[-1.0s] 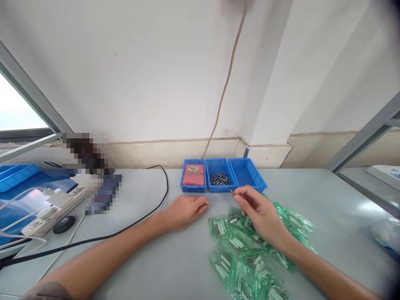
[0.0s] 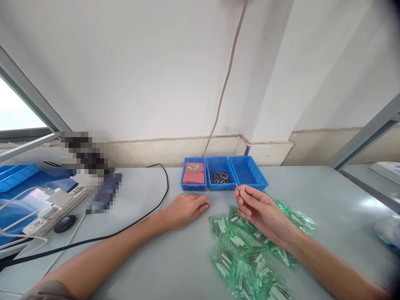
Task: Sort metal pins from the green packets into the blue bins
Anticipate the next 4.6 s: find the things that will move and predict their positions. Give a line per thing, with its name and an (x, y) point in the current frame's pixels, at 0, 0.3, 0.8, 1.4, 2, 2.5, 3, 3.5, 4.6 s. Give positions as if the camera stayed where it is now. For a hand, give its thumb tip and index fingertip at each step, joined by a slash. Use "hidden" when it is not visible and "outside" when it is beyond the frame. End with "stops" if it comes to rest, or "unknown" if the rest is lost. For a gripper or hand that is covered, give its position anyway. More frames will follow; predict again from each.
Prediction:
small metal pin: (238, 187) (231, 195) (233, 191) hidden hidden hidden hidden hidden hidden
left hand: (207, 207)/(207, 207) (207, 207)/(208, 207) (206, 208)/(207, 207) (206, 207)/(205, 206) (204, 206)/(207, 205) (205, 211)/(209, 212) (206, 208)/(208, 205) (204, 206)/(211, 204) (208, 227)/(211, 208)
right hand: (240, 189)/(237, 197) (236, 196)/(233, 200) (238, 191)/(238, 193) (241, 187)/(237, 178) (225, 222)/(214, 218) (223, 224)/(209, 216) (224, 224)/(210, 216) (224, 224)/(210, 218) (235, 203)/(227, 202)

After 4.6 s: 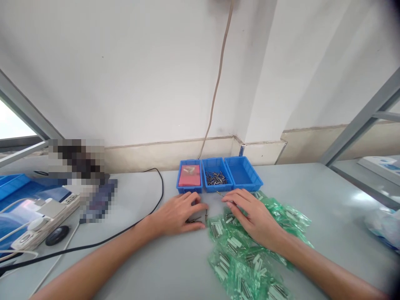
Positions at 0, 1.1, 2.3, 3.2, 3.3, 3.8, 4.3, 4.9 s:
small metal pin: hidden (222, 192) (222, 193) (221, 192) (222, 193) (224, 190) (230, 188) (234, 189)
small metal pin: (206, 216) (202, 214) (206, 209) (201, 206) stops
left hand: (205, 229)/(207, 210) (203, 218)/(196, 208) (198, 207)/(202, 201) (199, 207)/(196, 207) stops
right hand: (230, 204)/(222, 203) (232, 202)/(224, 201) (232, 202)/(224, 201) (232, 202)/(224, 202) (232, 202)/(224, 202) (235, 198)/(228, 199) (237, 190)/(232, 189) (236, 190)/(230, 193)

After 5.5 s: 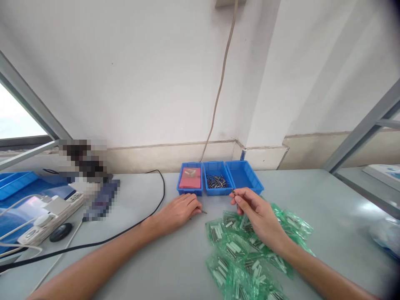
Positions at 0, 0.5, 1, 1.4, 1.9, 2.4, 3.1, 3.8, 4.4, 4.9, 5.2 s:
small metal pin: (234, 193) (235, 192) (236, 192) (236, 192) (237, 192) (236, 195) (234, 192) (228, 198) (232, 195) (235, 190) (231, 197)
left hand: (201, 212)/(199, 211) (199, 210)/(199, 211) (199, 211)/(194, 212) (198, 210)/(193, 213) stops

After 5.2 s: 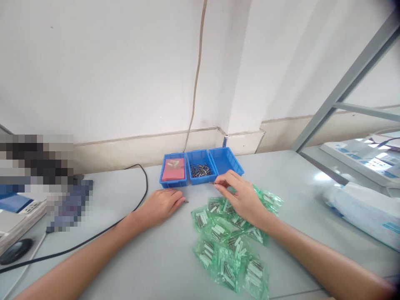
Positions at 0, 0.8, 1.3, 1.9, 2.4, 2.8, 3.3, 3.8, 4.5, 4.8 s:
small metal pin: (186, 202) (186, 202) (190, 200) (195, 209) (206, 196) (214, 195) (215, 186) (215, 184) stops
left hand: (183, 200)/(176, 205) (183, 199)/(177, 205) (186, 201)/(184, 202) (192, 208)/(191, 206) (190, 205)/(188, 204) (188, 201)/(186, 202) (186, 197)/(181, 201) (185, 198)/(184, 201) (184, 198)/(188, 196) (182, 197)/(189, 195)
right hand: (218, 184)/(216, 186) (218, 178)/(211, 171) (208, 205)/(199, 202) (205, 217)/(195, 219) (211, 197)/(213, 199) (218, 192)/(219, 194) (215, 186)/(216, 186) (215, 183)/(214, 182) stops

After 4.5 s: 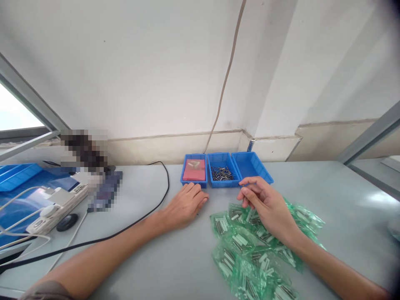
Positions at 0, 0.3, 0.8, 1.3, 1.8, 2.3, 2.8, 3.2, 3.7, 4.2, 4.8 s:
left hand: (204, 200)/(207, 199) (202, 199)/(208, 197) (202, 202)/(211, 200) (204, 201)/(207, 198) (204, 202)/(207, 197) (206, 207)/(205, 203) (207, 208)/(208, 206) (203, 203)/(210, 201) (209, 205)/(204, 203) (204, 199)/(201, 202) (202, 197)/(202, 198)
right hand: (243, 186)/(241, 185) (242, 187)/(238, 186) (242, 187)/(237, 186) (243, 186)/(238, 186) (242, 187)/(237, 187) (242, 187)/(238, 188) (241, 187)/(237, 188) (241, 188)/(237, 189) stops

